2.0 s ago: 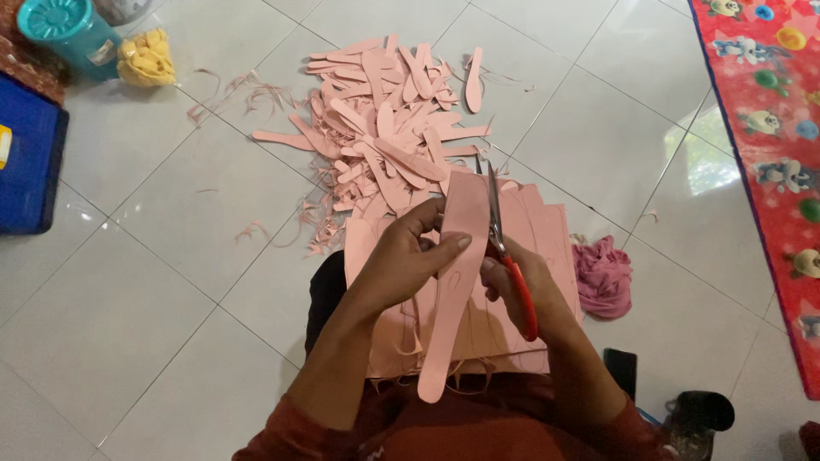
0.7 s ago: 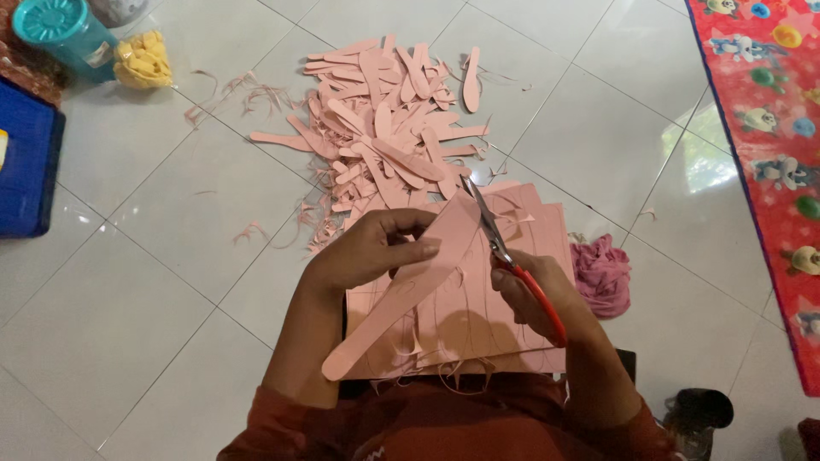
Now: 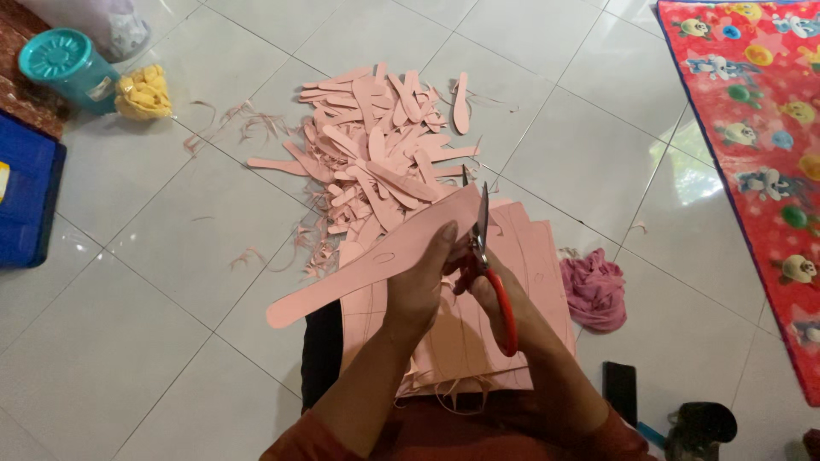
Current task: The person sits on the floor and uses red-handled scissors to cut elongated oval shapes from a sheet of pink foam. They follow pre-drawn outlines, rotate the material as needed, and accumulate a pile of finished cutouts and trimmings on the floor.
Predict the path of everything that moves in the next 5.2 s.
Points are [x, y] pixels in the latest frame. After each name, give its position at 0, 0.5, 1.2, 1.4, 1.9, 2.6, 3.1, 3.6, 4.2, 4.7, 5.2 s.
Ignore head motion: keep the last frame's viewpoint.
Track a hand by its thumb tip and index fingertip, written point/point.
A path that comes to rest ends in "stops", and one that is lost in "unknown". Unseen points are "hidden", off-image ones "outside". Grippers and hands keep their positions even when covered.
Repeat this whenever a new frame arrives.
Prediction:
red-handled scissors: [482, 259] [489, 260] [487, 269] [485, 273] [485, 270] [482, 279] [476, 281] [479, 281] [481, 282] [485, 280] [487, 278]
elongated pink foam cutout: [387, 256] [382, 262] [368, 229] [369, 205] [371, 187] [375, 174] [380, 172] [399, 172] [415, 176] [430, 180] [439, 189]
left hand: [446, 231]/[460, 225] [449, 244]/[458, 237] [434, 233]/[435, 229] [427, 223]/[428, 224] [458, 232]/[442, 222] [446, 239]/[426, 219] [437, 229]/[420, 208] [449, 235]/[435, 212] [445, 231]/[437, 213] [454, 237]/[445, 212] [458, 244]/[451, 219]
right hand: [478, 277]/[450, 256] [488, 283]/[460, 260] [494, 287]/[467, 289] [486, 286]/[470, 297] [485, 294]/[455, 267] [476, 296]/[476, 308] [470, 300]/[469, 300] [472, 295]/[474, 310] [472, 297]/[467, 298] [472, 291]/[466, 286] [476, 290]/[472, 291]

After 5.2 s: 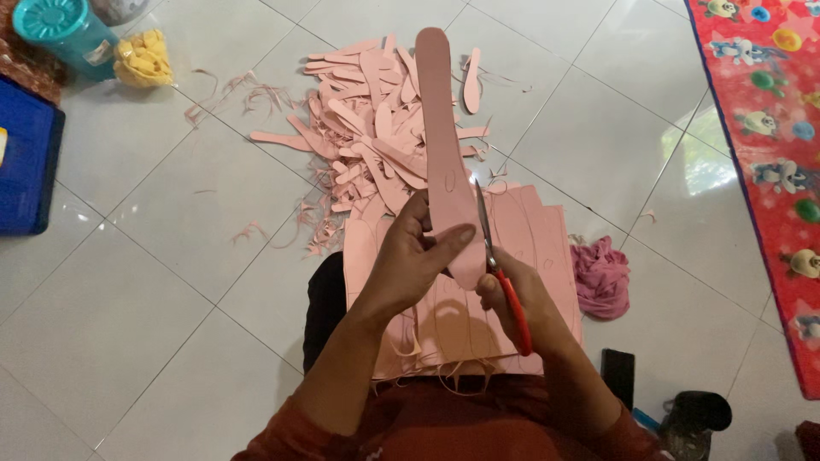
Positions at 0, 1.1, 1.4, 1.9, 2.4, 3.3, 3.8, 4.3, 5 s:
red-handled scissors: [492, 262] [494, 261] [496, 262] [500, 259] [495, 260] [496, 229] [497, 241] [481, 273] [472, 244]
elongated pink foam cutout: [447, 169] [463, 198] [461, 200] [472, 214] [472, 249] [481, 255] [472, 242] [447, 189] [495, 191]
left hand: [465, 227]/[459, 201] [457, 222]/[448, 189] [458, 222]/[448, 189] [467, 235]/[456, 201] [466, 229]/[458, 200] [474, 235]/[467, 207] [463, 217]/[456, 202] [445, 160]/[435, 147] [412, 220]/[382, 192]
right hand: [481, 274]/[476, 275] [485, 277]/[475, 256] [486, 280]/[477, 268] [475, 275]/[477, 257] [477, 279]/[472, 243] [471, 275]/[471, 242] [481, 279]/[480, 253] [469, 264]/[484, 267] [457, 258]/[479, 273]

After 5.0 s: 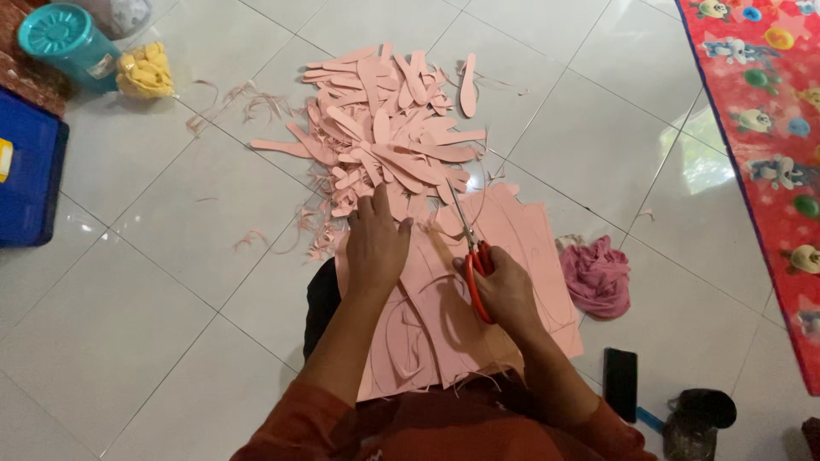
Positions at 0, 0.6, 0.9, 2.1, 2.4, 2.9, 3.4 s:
red-handled scissors: [471, 246] [479, 232] [529, 213] [528, 247] [487, 255] [469, 270] [481, 287]
smaller pink foam sheet with outlines: [436, 292] [447, 261] [426, 155] [409, 159] [400, 192] [390, 172] [386, 117]
left hand: [411, 223]/[381, 196] [416, 238]/[392, 208] [354, 165]/[346, 140] [388, 222]/[381, 204] [382, 231]/[376, 216] [394, 225]/[371, 209] [383, 204]/[378, 188]
right hand: [456, 260]/[479, 274] [461, 246]/[476, 253] [500, 230]/[519, 222] [505, 251]/[496, 244] [465, 259]/[454, 261] [472, 270]/[439, 292] [471, 316]/[469, 298]

